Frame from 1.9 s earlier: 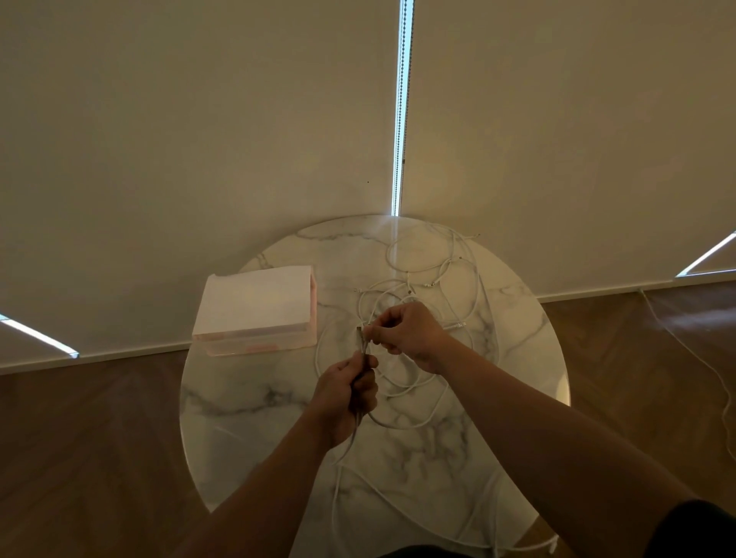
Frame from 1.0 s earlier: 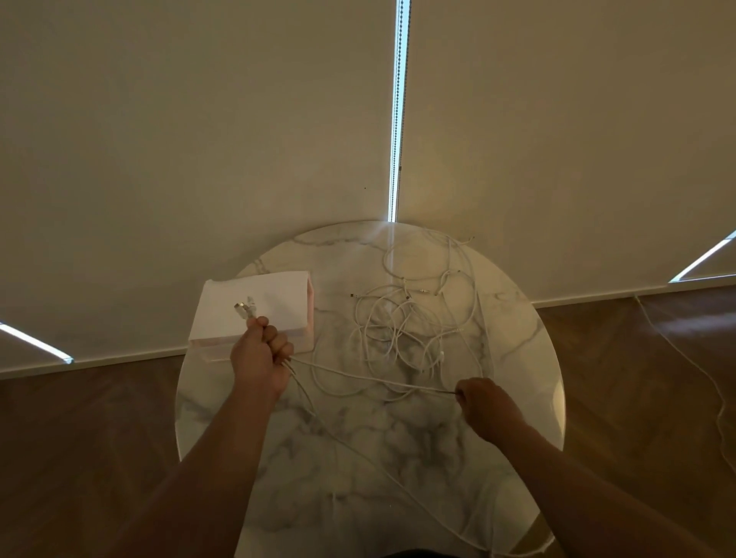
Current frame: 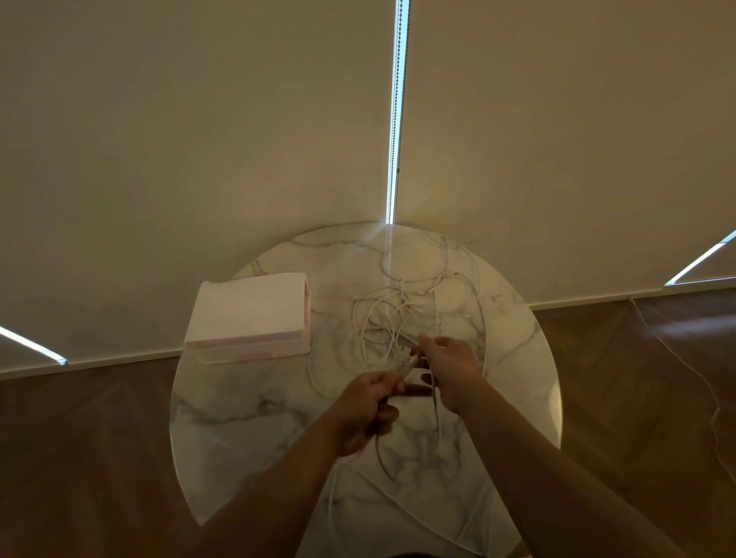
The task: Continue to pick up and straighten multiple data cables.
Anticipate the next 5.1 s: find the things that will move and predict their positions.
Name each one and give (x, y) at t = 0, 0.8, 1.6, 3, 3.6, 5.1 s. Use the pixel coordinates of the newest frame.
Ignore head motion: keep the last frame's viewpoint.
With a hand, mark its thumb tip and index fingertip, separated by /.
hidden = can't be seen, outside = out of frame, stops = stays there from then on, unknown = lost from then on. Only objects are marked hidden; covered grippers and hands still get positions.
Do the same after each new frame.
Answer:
bundle of white data cables: (377, 443) (370, 447) (365, 440) (359, 448) (363, 466) (346, 429)
left hand: (394, 373)/(397, 393) (377, 397)/(374, 418) (383, 381)/(382, 406) (374, 382)/(375, 408) (381, 397)/(386, 424) (307, 323)/(321, 335)
right hand: (421, 336)/(416, 348) (441, 348)/(430, 350) (432, 307)/(419, 315) (455, 270)/(445, 281) (500, 453)/(511, 467) (336, 470)/(357, 481)

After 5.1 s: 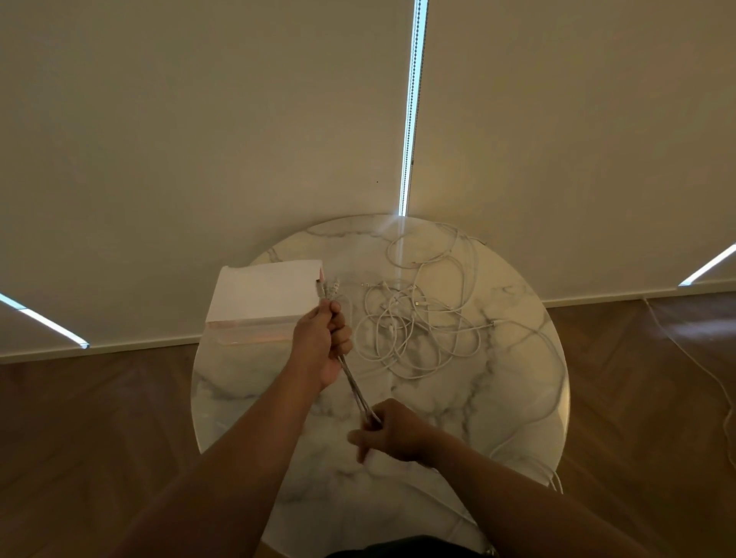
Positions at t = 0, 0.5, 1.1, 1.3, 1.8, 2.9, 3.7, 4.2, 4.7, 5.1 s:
bundle of white data cables: (360, 400) (354, 418) (359, 439) (361, 439) (374, 442) (379, 451) (378, 455) (376, 452) (380, 454) (384, 458)
left hand: (325, 301)/(339, 311) (266, 299)/(281, 309) (301, 322)/(311, 337) (304, 324)/(314, 339) (302, 321)/(313, 336) (307, 323)/(319, 338) (312, 325)/(323, 341) (313, 327)/(323, 343) (314, 327)/(325, 343) (319, 326)/(329, 341)
right hand: (350, 439)/(369, 449) (425, 484)/(455, 488) (432, 522)/(448, 475) (411, 470)/(446, 456) (497, 419)/(482, 410) (482, 427)/(478, 421) (468, 424)/(457, 399) (475, 461)/(468, 434) (508, 418)/(511, 408) (525, 431)/(533, 426)

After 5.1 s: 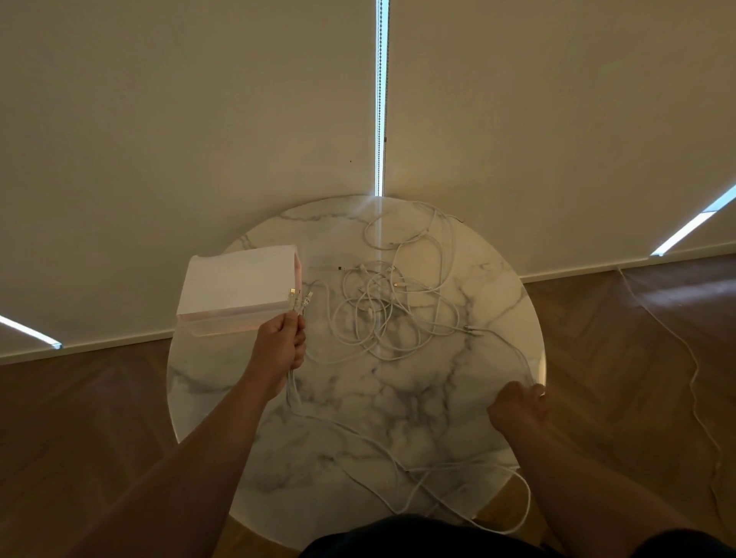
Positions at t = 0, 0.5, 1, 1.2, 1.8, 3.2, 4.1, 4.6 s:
bundle of white data cables: (366, 439) (365, 440) (367, 448) (364, 444) (324, 406) (347, 343) (390, 365) (409, 373)
left hand: (292, 313)/(304, 328) (295, 313)/(306, 330) (308, 310)/(317, 327) (317, 310)/(325, 327) (302, 292)/(314, 307) (234, 302)/(229, 303) (324, 316)/(325, 335) (350, 329)/(351, 348)
right hand: (504, 404)/(511, 398) (480, 371)/(482, 382) (494, 394)/(522, 386) (433, 362)/(449, 349) (300, 409)/(309, 428) (438, 391)/(461, 405) (460, 440)/(466, 398) (475, 445)/(487, 430)

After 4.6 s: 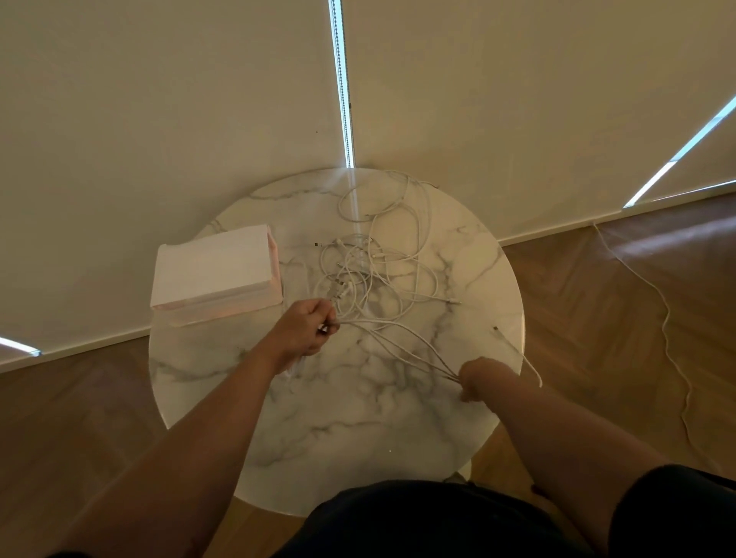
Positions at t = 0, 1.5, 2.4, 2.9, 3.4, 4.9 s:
bundle of white data cables: (391, 339) (340, 364) (351, 403) (355, 409) (347, 424) (337, 421)
white data cable: hidden (424, 277) (424, 277) (407, 297) (394, 297) (377, 284)
left hand: (328, 302)/(329, 320) (231, 308)/(237, 308) (225, 335)/(237, 342) (250, 324)/(270, 327) (269, 321)/(280, 331) (285, 311)/(299, 321)
right hand: (460, 401)/(471, 386) (416, 386)/(435, 390) (397, 337)/(409, 333) (441, 317)/(440, 316) (392, 321)/(377, 323) (346, 322)/(340, 330)

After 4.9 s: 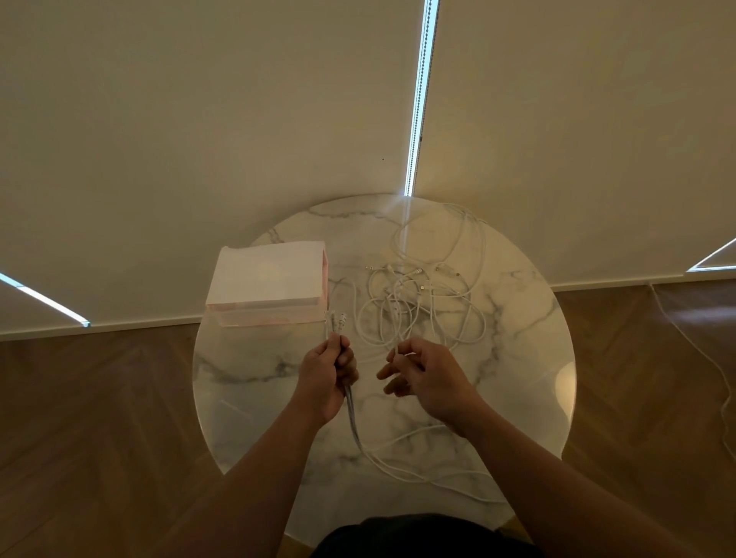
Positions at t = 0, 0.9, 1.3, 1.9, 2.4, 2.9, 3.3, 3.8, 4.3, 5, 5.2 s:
bundle of white data cables: (374, 458) (376, 459) (375, 459) (374, 414) (367, 392) (371, 399) (398, 425) (396, 426) (381, 370) (394, 379) (393, 378)
white data cable: (432, 322) (440, 339) (450, 369) (455, 382) (445, 383) (504, 375) (492, 362) (493, 358) (488, 361) hidden hidden
left hand: (337, 334)/(350, 347) (356, 335)/(383, 353) (345, 337)/(359, 350) (305, 316)/(319, 327) (288, 298)/(302, 307) (248, 304)/(257, 314) (397, 368)/(391, 387) (401, 372)/(399, 390) (354, 355)/(358, 374) (360, 352)/(358, 374) (364, 356)/(365, 382)
right hand: (399, 357)/(391, 364) (359, 362)/(359, 374) (390, 399)/(390, 401) (403, 428)/(402, 428) (390, 421)/(405, 427) (460, 424)/(462, 427) (420, 395)/(434, 398) (428, 387)/(441, 393) (421, 379)/(447, 396) (422, 389)/(435, 396) (414, 386)/(431, 394)

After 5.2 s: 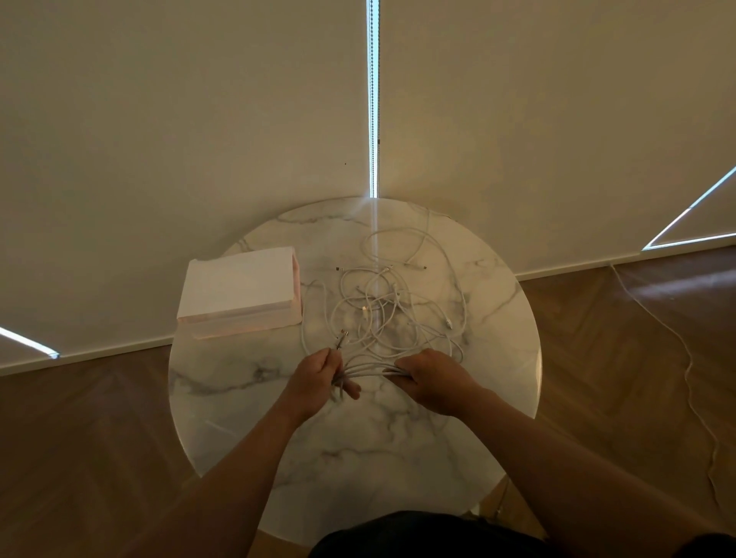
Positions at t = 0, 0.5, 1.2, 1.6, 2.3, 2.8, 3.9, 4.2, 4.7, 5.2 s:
bundle of white data cables: (366, 368) (347, 362) (333, 338) (339, 317) (339, 293) (339, 286) (319, 389) (327, 387) (342, 385) (357, 403)
left hand: (336, 350)/(339, 375) (308, 336)/(308, 359) (289, 334)/(288, 360) (289, 322)/(285, 348) (300, 312)/(298, 336) (288, 298)/(290, 320) (328, 318)/(331, 337) (298, 279)/(299, 292) (243, 286)/(242, 289) (244, 314)/(253, 327)
right hand: (384, 373)/(403, 381) (413, 371)/(433, 383) (441, 316)/(448, 321) (453, 273)/(453, 265) (446, 201)/(427, 195) (452, 266)/(457, 271) (362, 417)/(342, 339) (353, 441)/(313, 402) (406, 427)/(432, 430) (439, 437)/(451, 430)

